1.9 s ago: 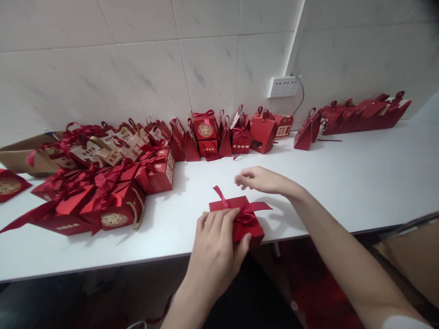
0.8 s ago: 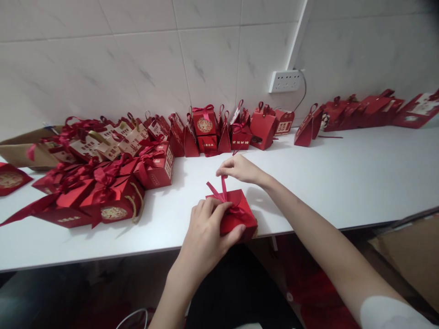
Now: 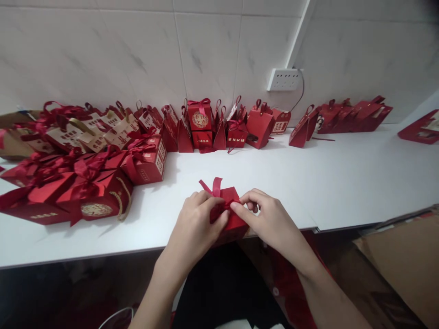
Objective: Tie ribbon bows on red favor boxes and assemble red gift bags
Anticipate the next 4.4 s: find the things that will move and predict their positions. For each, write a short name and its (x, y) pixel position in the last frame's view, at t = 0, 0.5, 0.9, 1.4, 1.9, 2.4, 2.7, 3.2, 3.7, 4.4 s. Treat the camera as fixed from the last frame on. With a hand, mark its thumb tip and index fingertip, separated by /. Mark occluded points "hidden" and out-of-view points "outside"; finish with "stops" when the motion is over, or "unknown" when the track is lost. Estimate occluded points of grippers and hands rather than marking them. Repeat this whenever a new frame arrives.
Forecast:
left hand: (223, 209)/(225, 204) (226, 210)/(226, 201) (230, 211)/(228, 203) (233, 212)/(228, 204) (233, 213)/(227, 204) (232, 211)/(227, 203) (232, 212)/(228, 205) (233, 213)/(228, 203) (222, 211)/(228, 204) (224, 210)/(230, 203)
right hand: (232, 202)/(239, 213) (236, 206)/(234, 206) (235, 199)/(234, 203) (232, 200)/(243, 208) (232, 209)/(237, 200) (235, 197)/(236, 197) (233, 198)/(234, 195) (235, 192)/(235, 194) (240, 205)/(236, 194) (249, 202)/(248, 199)

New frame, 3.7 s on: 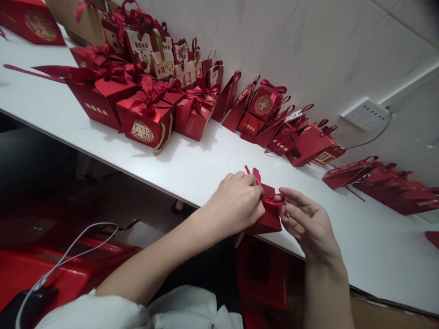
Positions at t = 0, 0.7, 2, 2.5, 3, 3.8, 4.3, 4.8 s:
red favor box with ribbon bow and gold rope handles: (265, 210) (265, 210) (266, 215) (258, 209) (255, 209) (255, 208) (254, 207) (250, 180)
left hand: (257, 200)/(261, 196) (261, 200)/(264, 197) (264, 198)/(266, 199) (253, 191)/(239, 195) (248, 193)/(235, 203) (240, 190)/(225, 199) (243, 216)/(235, 178) (226, 167)/(222, 157)
right hand: (283, 205)/(278, 193) (287, 207)/(285, 203) (278, 195)/(271, 196) (295, 210)/(288, 225) (280, 203)/(277, 219) (280, 207)/(275, 219) (305, 208)/(278, 203) (292, 216)/(277, 219)

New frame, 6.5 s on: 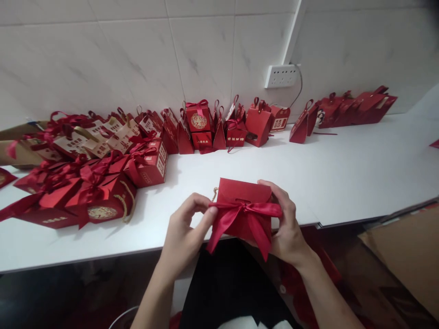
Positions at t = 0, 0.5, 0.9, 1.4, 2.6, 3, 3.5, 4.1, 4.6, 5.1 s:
red favor box with ribbon bow and gold rope handles: (242, 212) (244, 212) (242, 219) (250, 216) (312, 225) (336, 240) (388, 251) hidden hidden hidden
left hand: (214, 207)/(213, 210) (231, 216)/(229, 212) (229, 225)/(227, 253) (212, 234)/(204, 254) (297, 230)/(302, 235) (359, 304)/(381, 294) (290, 204)/(283, 208) (412, 279)/(395, 281) outside outside
right hand: (246, 227)/(272, 186) (252, 226)/(271, 189) (253, 231)/(269, 194) (260, 230)/(280, 191) (311, 239)/(373, 209) (331, 247)/(381, 215) (373, 275)/outside unknown

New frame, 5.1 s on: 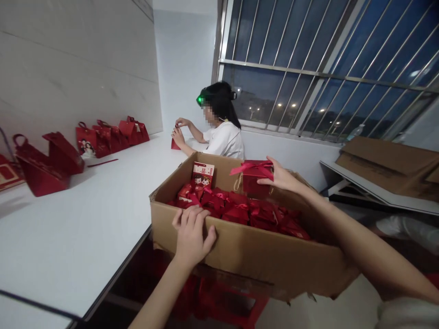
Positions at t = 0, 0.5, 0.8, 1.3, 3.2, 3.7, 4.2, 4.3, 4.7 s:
red favor box with ribbon bow and gold rope handles: (257, 179) (225, 173) (202, 186) (196, 186) hidden hidden hidden hidden hidden
left hand: (211, 223)/(210, 215) (210, 227)/(211, 218) (210, 226)/(213, 217) (217, 233)/(215, 214) unknown
right hand: (257, 182)/(264, 157) (224, 174)/(231, 158) (203, 187)/(207, 175) (197, 181)/(200, 178) unknown

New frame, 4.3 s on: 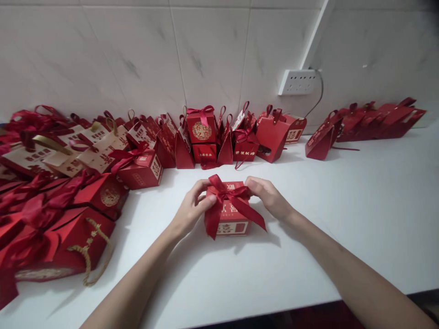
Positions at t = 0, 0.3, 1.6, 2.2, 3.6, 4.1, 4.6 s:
red favor box with ribbon bow and cream double-happiness panel: (228, 209) (226, 215) (227, 207) (227, 205) (230, 218) stops
left hand: (216, 192)/(217, 186) (210, 188)/(206, 194) (206, 192)/(206, 202) (217, 196)/(219, 185) (228, 201)/(208, 197) (233, 200)/(219, 192) (234, 201)/(220, 192)
right hand: (244, 181)/(249, 194) (236, 193)/(243, 200) (246, 188)/(255, 196) (224, 220)/(216, 223) (256, 228)/(242, 220) (238, 197)/(241, 196) (237, 193)/(238, 190)

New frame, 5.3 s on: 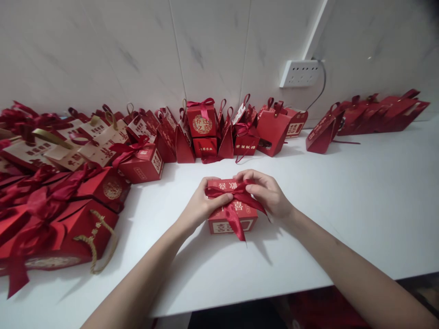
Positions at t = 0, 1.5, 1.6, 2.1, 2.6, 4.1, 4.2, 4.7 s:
left hand: (234, 193)/(221, 184) (235, 192)/(223, 181) (235, 192)/(223, 182) (234, 192)/(222, 184) (234, 192)/(222, 185) (214, 179)/(200, 204) (216, 182)/(201, 207) (216, 190)/(207, 213)
right hand: (245, 186)/(247, 187) (250, 209)/(270, 216) (254, 210)/(267, 225) (255, 242)/(263, 273) (255, 190)/(273, 207) (253, 187)/(260, 207) (253, 189)/(261, 208) (250, 190)/(264, 206)

